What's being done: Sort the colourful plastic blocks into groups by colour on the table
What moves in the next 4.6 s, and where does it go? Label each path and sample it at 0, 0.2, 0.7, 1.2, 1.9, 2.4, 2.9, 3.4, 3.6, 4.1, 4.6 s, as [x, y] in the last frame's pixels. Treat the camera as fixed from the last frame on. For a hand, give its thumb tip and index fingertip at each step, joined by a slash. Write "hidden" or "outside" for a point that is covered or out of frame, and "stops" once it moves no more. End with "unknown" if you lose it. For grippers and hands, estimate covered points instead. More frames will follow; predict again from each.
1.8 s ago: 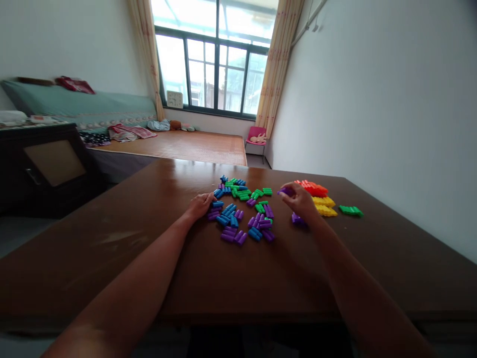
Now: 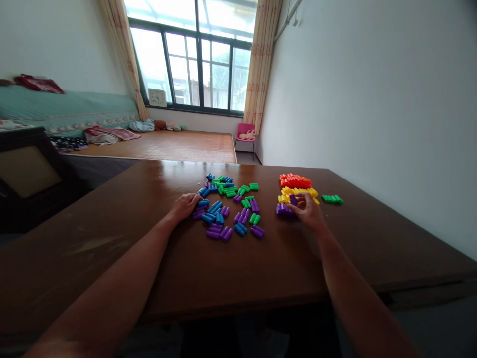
purple double block: [294, 200] [304, 212] [301, 212] hidden hidden hidden hidden hidden hidden hidden hidden
row of purple blocks: [285, 210] [285, 210] [285, 209] [291, 210] [298, 211] stops
purple double block: [226, 234] [226, 234] [226, 234] [226, 234] [226, 234] [226, 234] [224, 235] [318, 195] [323, 213] [316, 214] [316, 214]
right hand: [288, 206]/[294, 199] [301, 214]/[308, 212] [301, 218]/[305, 212] [270, 214]/[263, 211] [314, 203]/[313, 203] [315, 203]/[316, 204] [217, 242]/[223, 228] [307, 197]/[311, 194] [320, 216]/[324, 211] [330, 206]/[329, 199] [214, 244]/[207, 239]

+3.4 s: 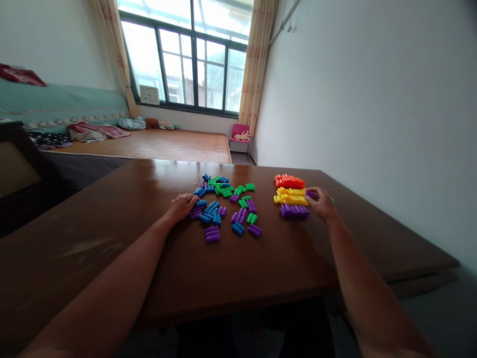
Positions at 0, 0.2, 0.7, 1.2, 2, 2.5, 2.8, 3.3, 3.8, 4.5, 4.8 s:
purple double block: [312, 195] [315, 213] [309, 214] [309, 214] [309, 214] hidden hidden hidden hidden hidden hidden
purple triple block: [212, 235] [212, 235] [212, 235] [210, 238] [316, 210] [316, 213] [316, 213] hidden hidden hidden hidden
purple double block: [255, 231] [255, 231] [255, 231] [255, 231] [255, 231] [255, 231] [256, 230] [316, 209] [316, 213] [316, 213] hidden
purple triple block: hidden hidden hidden hidden [242, 215] [242, 215] [242, 215] [242, 215] [242, 215] [253, 205] [312, 199]
right hand: [301, 197]/[305, 194] [313, 215]/[317, 211] [322, 205]/[321, 199] [211, 244]/[204, 239] [320, 209]/[323, 212] [281, 214]/[280, 213] [258, 232]/[260, 226] [308, 208]/[314, 210] [261, 214]/[253, 207] [253, 213]/[251, 202] [309, 202]/[314, 199]

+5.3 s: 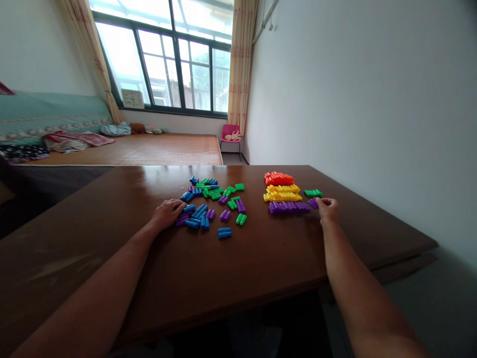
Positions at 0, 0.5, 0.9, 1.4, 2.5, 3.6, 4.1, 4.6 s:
purple double block: [241, 207] [241, 207] [241, 207] [246, 210] [230, 211] [245, 214] [246, 214] [281, 220]
purple double block: hidden hidden hidden hidden [220, 208] [241, 201] [249, 210] [287, 221]
left hand: [185, 205]/[186, 207] [185, 205]/[187, 208] [185, 204]/[186, 208] [185, 205]/[186, 208] [201, 202]/[207, 199] [201, 202]/[204, 200] [184, 198]/[187, 198] [187, 200]/[189, 200]
right hand: [316, 196]/[320, 201] [315, 196]/[316, 200] [242, 207]/[245, 204] [247, 214]/[247, 208] [228, 218]/[227, 207] [243, 204]/[243, 201] [243, 216]/[244, 208] [281, 224]/[286, 217]

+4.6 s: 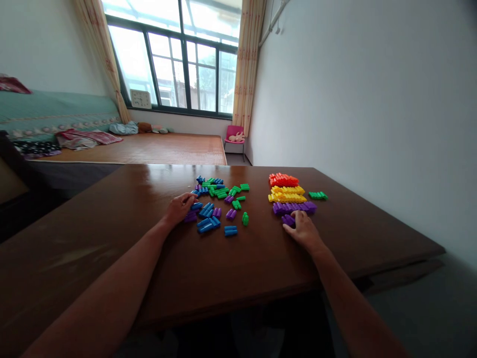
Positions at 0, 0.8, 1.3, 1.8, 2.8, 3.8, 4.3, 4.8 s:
purple double block: [231, 214] [231, 214] [231, 214] [231, 214] [295, 219] [295, 220] [295, 220] hidden
purple double block: [217, 213] [217, 213] [217, 213] [217, 213] [217, 213] [235, 206] [302, 219] [303, 221]
right hand: [287, 224]/[292, 218] [284, 221]/[282, 217] [296, 224]/[296, 219] [234, 216]/[233, 210] [299, 223]/[297, 214] [238, 213]/[233, 203] [308, 226]/[303, 219] [250, 204]/[245, 201]

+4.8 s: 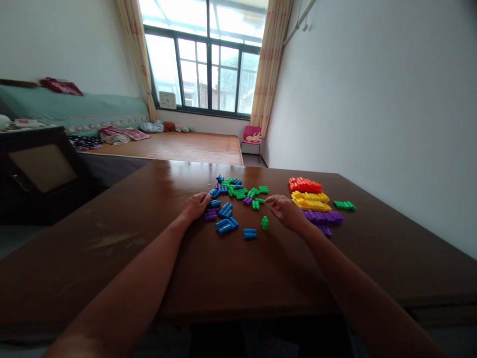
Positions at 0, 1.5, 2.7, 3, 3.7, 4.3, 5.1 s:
blue double block: [226, 210] [233, 200] [228, 198] stops
green block: hidden hidden [262, 201] [257, 205] [359, 207] [345, 200] hidden
left hand: [211, 196]/[212, 200] [222, 204]/[223, 201] [212, 198]/[214, 198] stops
right hand: [271, 207]/[266, 203] [236, 201]/[233, 194] [265, 200]/[261, 194] [257, 206]/[255, 204] [356, 194]/[361, 191] [347, 201]/[348, 201] [265, 195]/[261, 192]

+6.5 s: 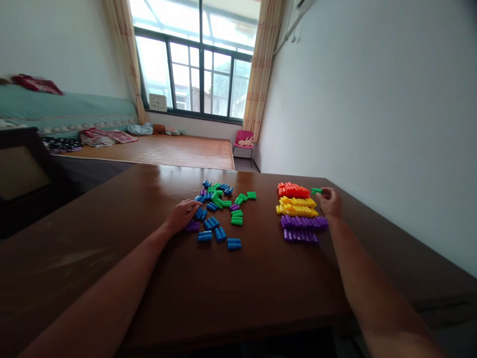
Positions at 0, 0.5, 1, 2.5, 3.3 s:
green block: [316, 190] [331, 204] [336, 208] hidden hidden
green block: [227, 204] [227, 204] [227, 204] [340, 213] hidden
right hand: [317, 194]/[320, 191] [331, 204]/[333, 203] [333, 205]/[335, 207] [335, 213]/[340, 210] [325, 197]/[325, 191]

